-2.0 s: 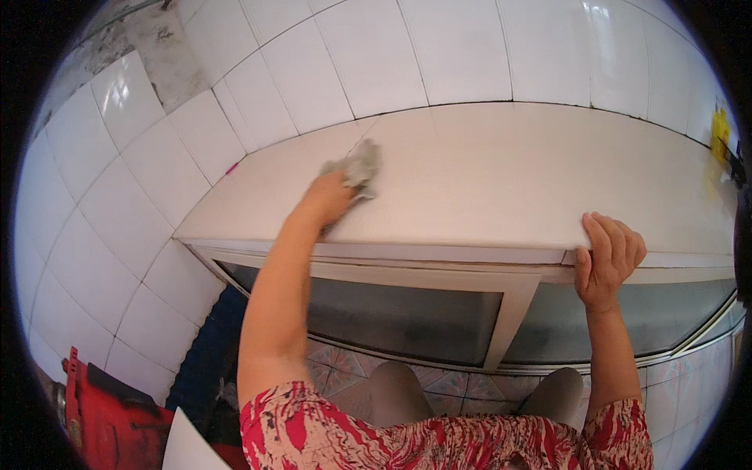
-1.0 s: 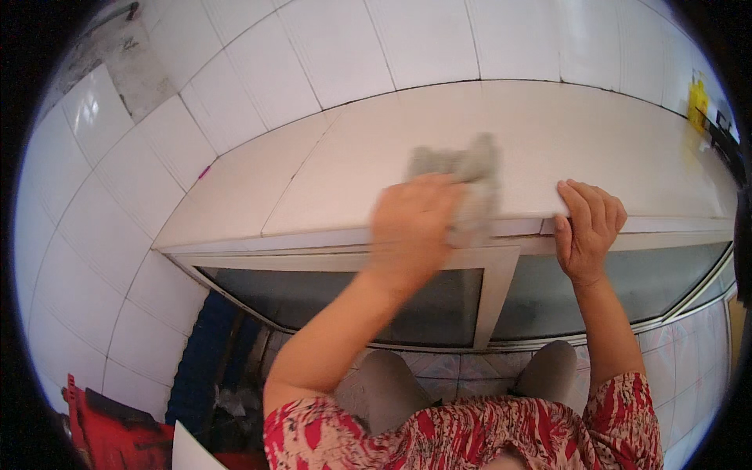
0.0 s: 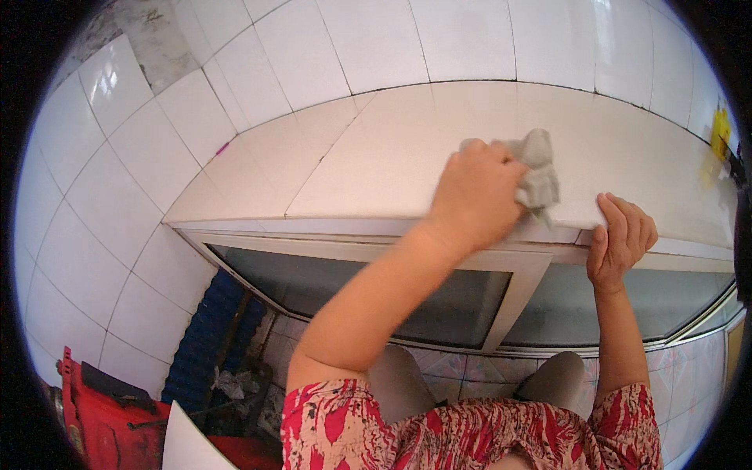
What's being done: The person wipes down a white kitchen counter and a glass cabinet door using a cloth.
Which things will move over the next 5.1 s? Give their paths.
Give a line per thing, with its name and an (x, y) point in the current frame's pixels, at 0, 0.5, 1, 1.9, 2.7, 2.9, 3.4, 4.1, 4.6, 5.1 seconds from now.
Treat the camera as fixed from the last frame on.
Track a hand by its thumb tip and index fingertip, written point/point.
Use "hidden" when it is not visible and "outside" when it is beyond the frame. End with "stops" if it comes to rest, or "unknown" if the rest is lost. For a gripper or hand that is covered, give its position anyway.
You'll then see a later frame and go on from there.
gray cleaning cloth: (531, 174) (267, 174) (458, 122) (310, 263) (310, 260) (474, 263) (312, 262) (271, 243) (304, 244) (250, 242)
left hand: (509, 197)/(512, 171) (269, 178)/(264, 175) (449, 130)/(450, 124) (318, 258)/(301, 252) (342, 265)/(309, 249) (473, 292)/(476, 264) (331, 259)/(302, 251) (286, 250)/(262, 239) (328, 253)/(305, 241) (259, 241)/(246, 237)
right hand: (600, 221)/(604, 196) (598, 227)/(605, 197) (588, 237)/(598, 203) (600, 217)/(604, 195) (607, 220)/(609, 194) (606, 216)/(608, 192) (525, 228)/(517, 174) (391, 229)/(367, 182) (391, 237)/(381, 178) (387, 234)/(386, 175)

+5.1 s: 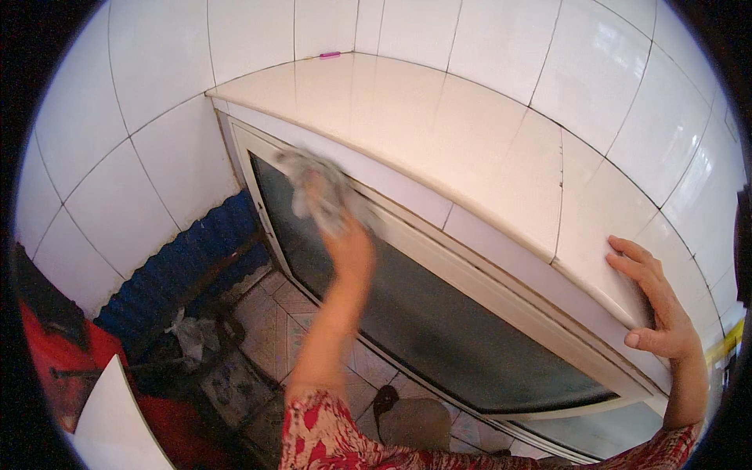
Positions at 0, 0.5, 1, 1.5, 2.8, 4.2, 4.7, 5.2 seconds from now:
gray cleaning cloth: (322, 190) (275, 157) (397, 243) (298, 183) (326, 242) (382, 296) (294, 267) (368, 319)
left hand: (342, 199)/(317, 179) (277, 153)/(278, 152) (433, 268)/(398, 227) (313, 183)/(303, 176) (350, 245)/(334, 234) (390, 303)/(371, 291) (289, 262)/(302, 263) (368, 316)/(378, 314)
right hand: (624, 351)/(614, 259) (627, 343)/(619, 260) (623, 334)/(616, 254) (620, 331)/(612, 253) (626, 337)/(618, 258) (674, 265)/(673, 240) (704, 274)/(699, 260) (677, 261)/(673, 232)

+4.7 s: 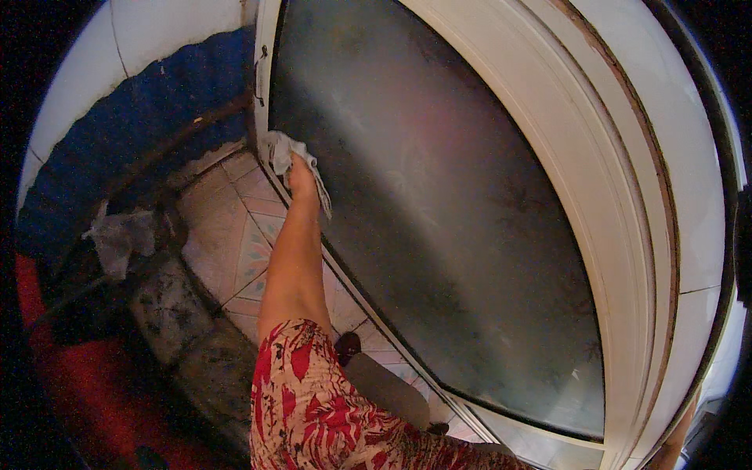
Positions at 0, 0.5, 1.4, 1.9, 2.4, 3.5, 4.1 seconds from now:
gray cleaning cloth: (294, 160) (368, 256) (577, 271) (515, 36) outside (608, 327) (607, 385)
left hand: (291, 152)/(304, 156) (373, 254)/(380, 252) (580, 322)/(576, 271) (563, 52)/(506, 5) outside (599, 351)/(621, 320) (586, 414)/(604, 400)
right hand: (692, 388)/(688, 368) (692, 372)/(692, 341) (664, 376)/(673, 335) (667, 370)/(676, 330) (667, 376)/(675, 331) (678, 357)/(682, 328) (604, 459)/(620, 454)

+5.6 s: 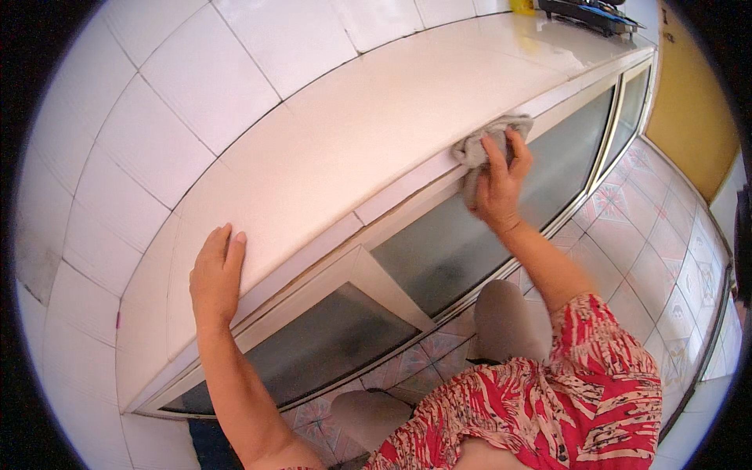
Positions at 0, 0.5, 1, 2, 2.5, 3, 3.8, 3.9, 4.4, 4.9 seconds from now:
gray cleaning cloth: (489, 146) (455, 156) (524, 110) (554, 160) (522, 204) (529, 208) (479, 206) (526, 188) (413, 297) (510, 235)
left hand: (239, 237)/(228, 229) (233, 237)/(226, 228) (263, 212)/(255, 200) (375, 155)/(371, 113) (371, 153)/(364, 117) (384, 154)/(372, 113) (398, 155)/(380, 126) (401, 162)/(386, 130) (410, 159)/(386, 129) (407, 167)/(392, 139)
right hand: (481, 169)/(476, 139) (461, 179)/(450, 159) (513, 142)/(530, 100) (552, 162)/(563, 143) (511, 224)/(529, 197) (511, 233)/(528, 204) (483, 218)/(482, 196) (514, 198)/(527, 175) (405, 300)/(421, 277) (521, 218)/(515, 216)

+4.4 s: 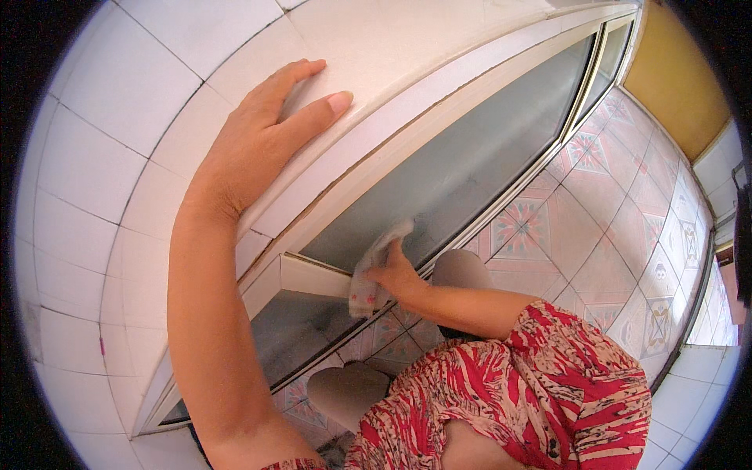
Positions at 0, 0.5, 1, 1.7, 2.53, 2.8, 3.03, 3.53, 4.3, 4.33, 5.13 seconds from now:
gray cleaning cloth: (376, 266) (480, 185) (427, 241) (459, 214) (482, 154) (475, 151) (386, 224) (377, 240) (488, 182) (493, 182) (410, 258)
right hand: (367, 271)/(382, 241) (492, 166)/(485, 164) (428, 229)/(426, 228) (462, 189)/(450, 192) (503, 121)/(482, 123) (499, 129)/(483, 123) (389, 216)/(395, 184) (389, 260)/(379, 242) (487, 178)/(495, 164) (480, 187)/(486, 174) (420, 230)/(413, 232)

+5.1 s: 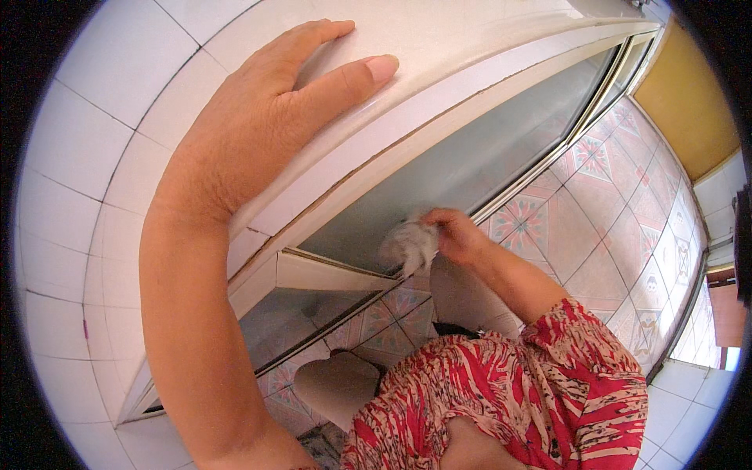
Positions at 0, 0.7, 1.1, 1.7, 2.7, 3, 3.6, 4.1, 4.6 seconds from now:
gray cleaning cloth: (410, 244) (477, 201) (429, 230) (430, 214) (489, 190) (414, 247) (508, 195) (452, 244) (475, 228)
left hand: (373, 67)/(337, 34) (376, 60)/(350, 27) (400, 46)/(360, 19) (392, 50)/(352, 21) (316, 69)/(305, 42) (289, 88)/(286, 50) (377, 44)/(344, 24) (417, 109)/(336, 24) unknown
right hand: (424, 217)/(416, 218) (483, 182)/(477, 184) (440, 217)/(429, 214) (435, 191)/(426, 193) (484, 179)/(479, 182) (413, 233)/(409, 234) (507, 183)/(508, 184) (458, 233)/(448, 233) (481, 217)/(482, 221)

